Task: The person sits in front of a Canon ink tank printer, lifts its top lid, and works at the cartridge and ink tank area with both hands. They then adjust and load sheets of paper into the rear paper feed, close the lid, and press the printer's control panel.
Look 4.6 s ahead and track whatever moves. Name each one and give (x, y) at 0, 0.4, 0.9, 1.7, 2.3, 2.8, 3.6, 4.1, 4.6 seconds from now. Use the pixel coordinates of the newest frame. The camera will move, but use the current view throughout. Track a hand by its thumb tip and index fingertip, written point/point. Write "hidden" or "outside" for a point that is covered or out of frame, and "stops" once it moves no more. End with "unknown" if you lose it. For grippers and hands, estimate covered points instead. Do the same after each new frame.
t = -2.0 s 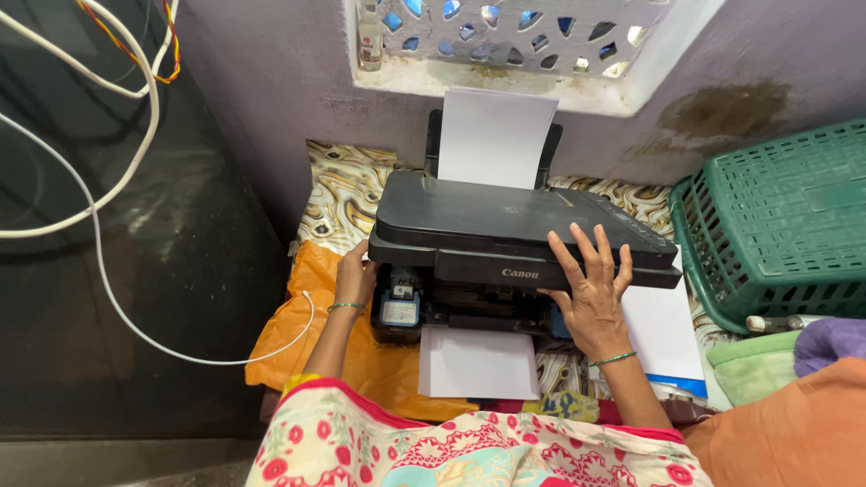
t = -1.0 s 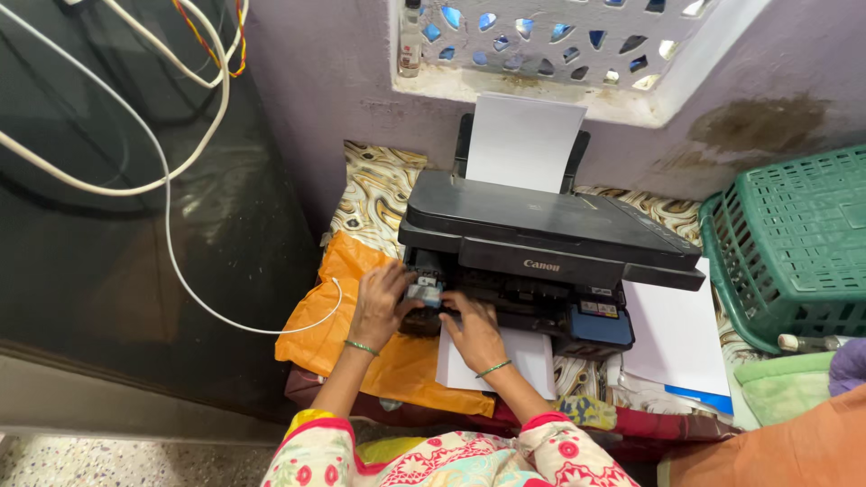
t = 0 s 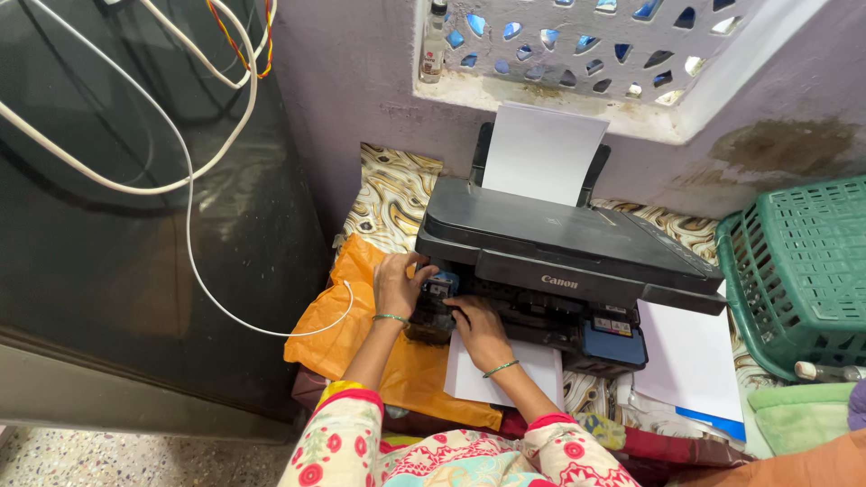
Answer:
blue ink tank cover with white label: (442, 281) (444, 290) (434, 311) (426, 315) stops
wide blue ink tank cover: (614, 344) (614, 344) (614, 344) (614, 344) (638, 354) (649, 347) (661, 347) stops
left hand: (436, 268)/(423, 264) (432, 282)/(422, 279) (425, 322)/(412, 305) (472, 330)/(479, 316) (583, 390)/(585, 348) (584, 381)/(597, 334) (576, 384)/(596, 327) stops
right hand: (456, 314)/(449, 301) (455, 311)/(456, 307) (453, 323)/(454, 313) (551, 344)/(550, 326) (626, 374)/(631, 353) (653, 354)/(640, 348) (644, 371)/(647, 369) (637, 370)/(643, 366) (628, 369)/(631, 361)

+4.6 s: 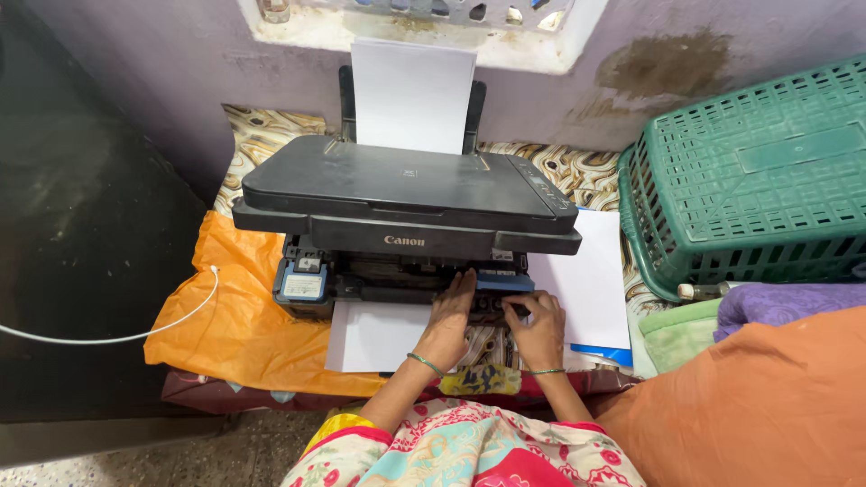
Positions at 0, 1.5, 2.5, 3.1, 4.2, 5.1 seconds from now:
wide blue ink tank cover: (503, 283) (493, 285) (493, 288) (491, 286) (492, 286) (480, 286)
left hand: (456, 332)/(471, 271) (446, 307)/(456, 276) (446, 301)/(458, 280) (445, 298)/(458, 280) (449, 305)/(459, 286) (349, 306)/(358, 288)
right hand: (505, 309)/(508, 300) (476, 306)/(483, 303) (491, 308)/(499, 306) (515, 311)/(521, 310) (533, 304)/(524, 305) (508, 307)/(531, 301)

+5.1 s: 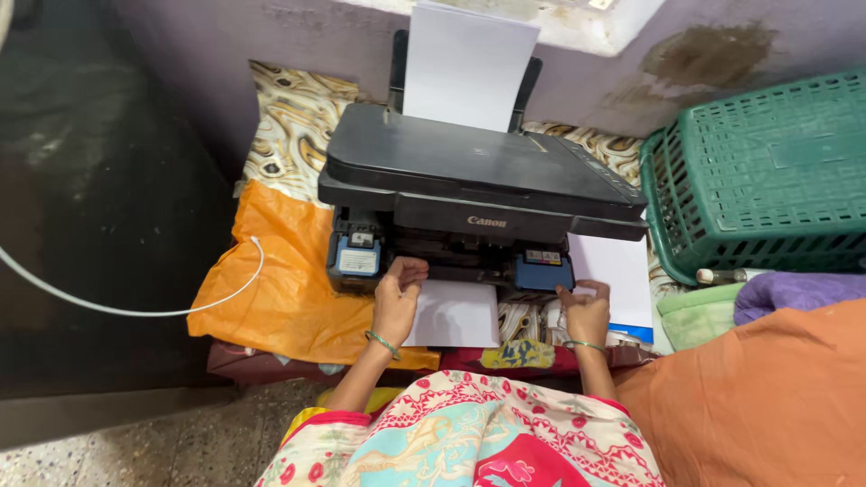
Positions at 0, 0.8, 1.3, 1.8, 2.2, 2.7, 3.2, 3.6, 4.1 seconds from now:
blue ink tank cover with white label: (357, 261) (353, 252) (355, 232) (354, 248) (350, 243) (352, 235) (351, 241) (350, 254) (356, 265)
left hand: (413, 285)/(422, 267) (348, 294)/(349, 282) (353, 288)/(355, 275) (336, 275)/(337, 266) (351, 271)/(346, 271) (356, 268)/(352, 265) (358, 268)/(352, 266) (359, 275)/(341, 266) (354, 273)/(332, 271)
right hand: (559, 290)/(579, 284) (358, 268)/(354, 254) (364, 231)/(371, 224) (362, 265)/(366, 255) (360, 255)/(363, 245) (362, 237)/(368, 231) (361, 245)/(368, 237) (361, 266)/(366, 253) (405, 274)/(404, 257)

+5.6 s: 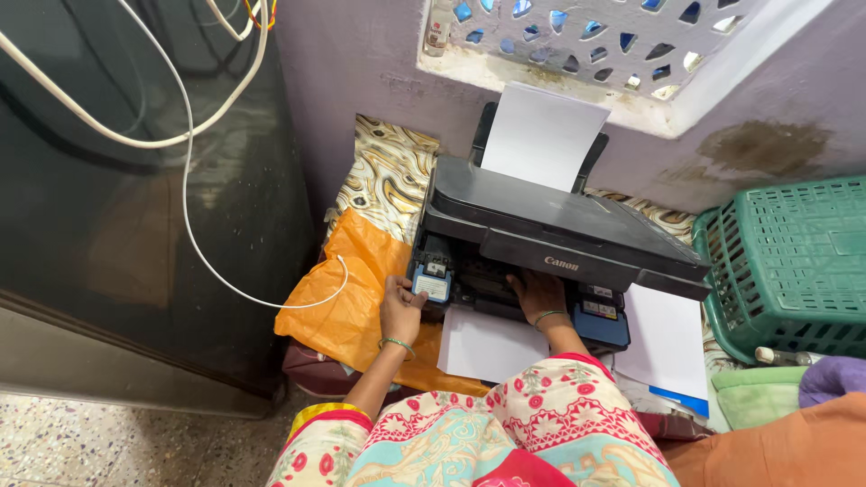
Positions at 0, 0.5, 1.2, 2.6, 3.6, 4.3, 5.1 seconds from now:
left hand: (424, 294)/(409, 286) (423, 295)/(407, 288) (421, 294)/(406, 288) (451, 298)/(438, 289) (595, 378)/(619, 337) (429, 190)/(435, 183) (443, 185)/(458, 178)
right hand: (509, 276)/(524, 270) (510, 273)/(521, 259) (501, 307)/(527, 280) (575, 345)/(606, 326) (640, 378)/(659, 343) (714, 270)/(698, 253) (728, 267)/(708, 253)

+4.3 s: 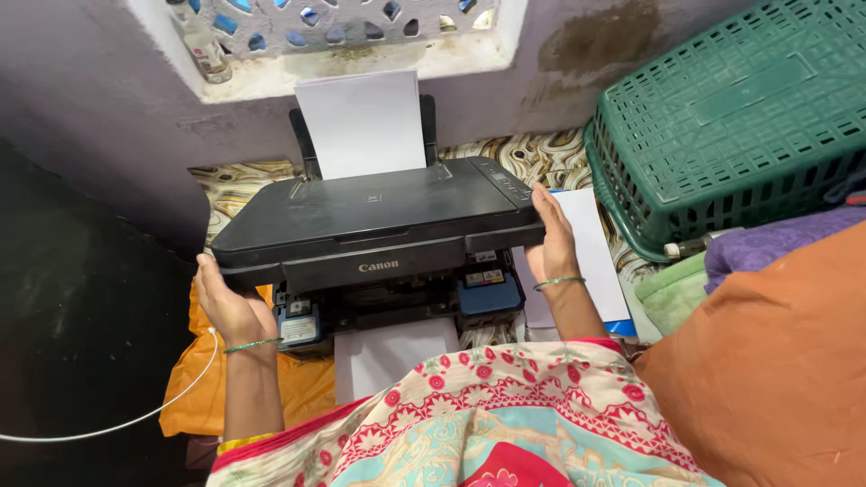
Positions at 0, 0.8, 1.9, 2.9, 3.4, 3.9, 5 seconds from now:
black printer scanner lid: (376, 221) (376, 218) (388, 216) (389, 216) (390, 214) (389, 220) (392, 255)
left hand: (198, 261)/(215, 244) (206, 250)/(229, 231) (286, 266)/(286, 259) (281, 275)/(283, 267) (281, 271)/(282, 263) (284, 283)/(285, 276) (254, 320)/(268, 297)
right hand: (543, 196)/(533, 181) (540, 195)/(524, 185) (541, 198)/(548, 176) (543, 195)/(549, 173) (541, 191)/(547, 170) (543, 199)/(535, 188) (520, 279)/(507, 281)

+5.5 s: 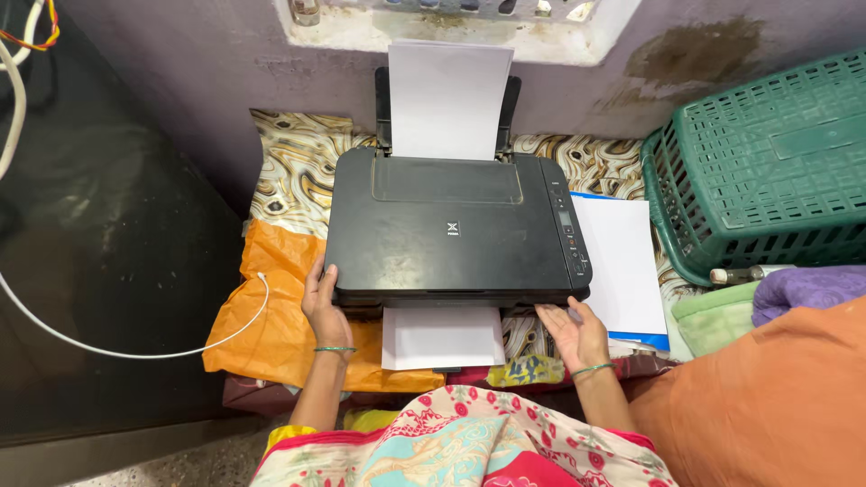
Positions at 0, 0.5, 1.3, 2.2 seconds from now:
left hand: (330, 271)/(323, 255) (336, 274)/(327, 257) (339, 277)/(321, 256) (344, 280)/(340, 241)
right hand: (571, 302)/(556, 300) (569, 308)/(567, 317) (575, 312)/(570, 306) (626, 267)/(622, 266)

